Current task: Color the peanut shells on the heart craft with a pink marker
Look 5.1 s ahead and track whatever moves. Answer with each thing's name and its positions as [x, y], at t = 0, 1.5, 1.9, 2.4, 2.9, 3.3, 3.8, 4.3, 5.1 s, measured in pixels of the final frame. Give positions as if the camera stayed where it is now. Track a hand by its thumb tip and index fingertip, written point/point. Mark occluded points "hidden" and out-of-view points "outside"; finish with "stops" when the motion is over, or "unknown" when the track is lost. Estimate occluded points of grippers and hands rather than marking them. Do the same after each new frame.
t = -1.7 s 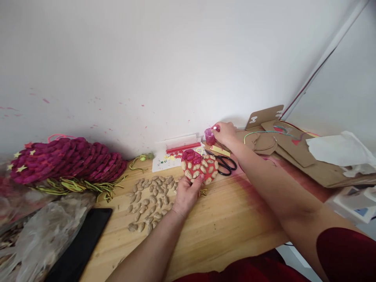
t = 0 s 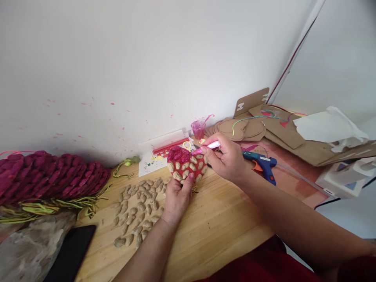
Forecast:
pink and white marker: [206, 148] [210, 144] [209, 147] [210, 146] [210, 146] [210, 143] [212, 143] [212, 144] [215, 141]
right hand: [203, 147]/[204, 147] [205, 142]/[209, 143] [202, 145]/[208, 146] [207, 144]/[210, 145] [207, 145]/[209, 145] [207, 142]/[210, 143] [209, 140]/[212, 142] [209, 142]/[212, 144] [214, 138]/[215, 141]

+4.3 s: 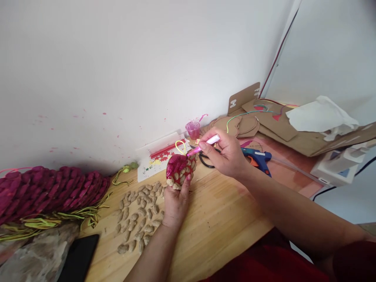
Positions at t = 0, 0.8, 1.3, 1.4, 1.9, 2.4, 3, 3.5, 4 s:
right hand: [200, 144]/[204, 145] [204, 139]/[206, 142] [203, 142]/[205, 144] [202, 143]/[204, 145] [201, 143]/[204, 144] [204, 139]/[207, 142] stops

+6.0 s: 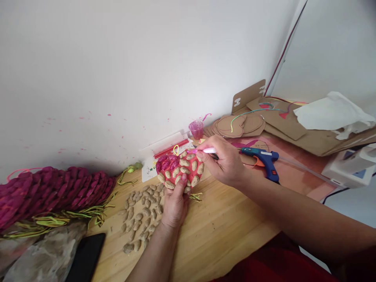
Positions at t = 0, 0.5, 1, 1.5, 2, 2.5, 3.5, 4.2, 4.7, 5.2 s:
pink and white marker: [201, 151] [199, 159] [199, 160] [199, 156] [200, 153] [199, 152] [202, 147] [205, 146] stops
right hand: [198, 153]/[199, 155] [196, 158]/[195, 160] [192, 164]/[193, 167] [195, 159]/[195, 160] [197, 154]/[197, 156] [198, 153]/[199, 155] [201, 147]/[204, 149] [204, 144]/[208, 146] stops

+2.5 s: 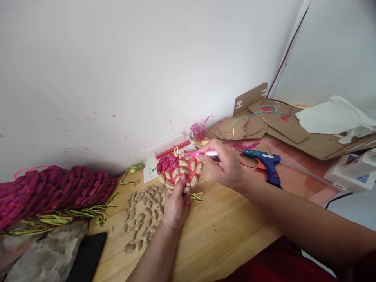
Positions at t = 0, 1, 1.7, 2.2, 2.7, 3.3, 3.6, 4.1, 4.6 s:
pink and white marker: [201, 154] [205, 149] [208, 148] [210, 147] [209, 148] [209, 147] [210, 147] [211, 145] [205, 152]
left hand: [188, 174]/[183, 178] [190, 172]/[184, 169] [189, 173]/[186, 166] [190, 174]/[186, 165] [192, 174]/[190, 168] [192, 173]/[189, 166] stops
right hand: [200, 154]/[201, 157] [203, 148]/[206, 151] [206, 146]/[210, 148] [209, 144]/[212, 147] [208, 145]/[211, 148] [207, 144]/[211, 147] [209, 143]/[212, 146] [209, 142]/[212, 145] [205, 151]/[208, 152]

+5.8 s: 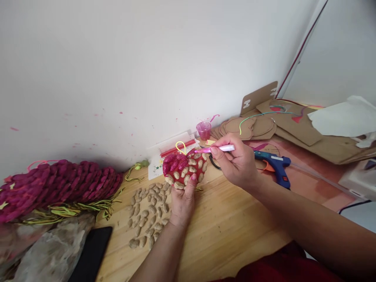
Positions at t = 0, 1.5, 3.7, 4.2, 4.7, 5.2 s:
pink and white marker: [214, 150] [208, 155] stops
left hand: [195, 173]/[192, 163] [195, 173]/[192, 164] [193, 174]/[191, 166] [195, 175]/[192, 181] [196, 175]/[192, 168] [197, 176]/[193, 169]
right hand: [212, 150]/[215, 151] [208, 154]/[210, 155] [206, 155]/[208, 157] [208, 153]/[210, 155] [206, 154]/[208, 156] [209, 151]/[212, 152]

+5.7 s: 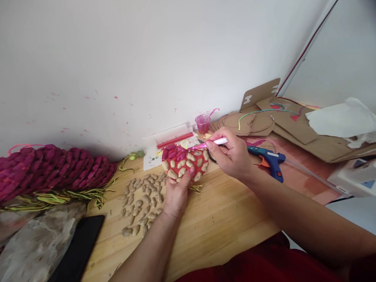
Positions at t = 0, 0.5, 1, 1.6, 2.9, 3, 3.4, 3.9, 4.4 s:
left hand: [194, 167]/[190, 158] [193, 167]/[189, 159] [195, 166]/[188, 161] [194, 167]/[189, 162] [195, 167]/[188, 170] [195, 167]/[188, 169] [194, 166]/[186, 171] [195, 166]/[187, 170] [196, 166]/[188, 167]
right hand: [208, 143]/[211, 144] [206, 144]/[210, 146] [206, 145]/[208, 147] [205, 147]/[207, 149] stops

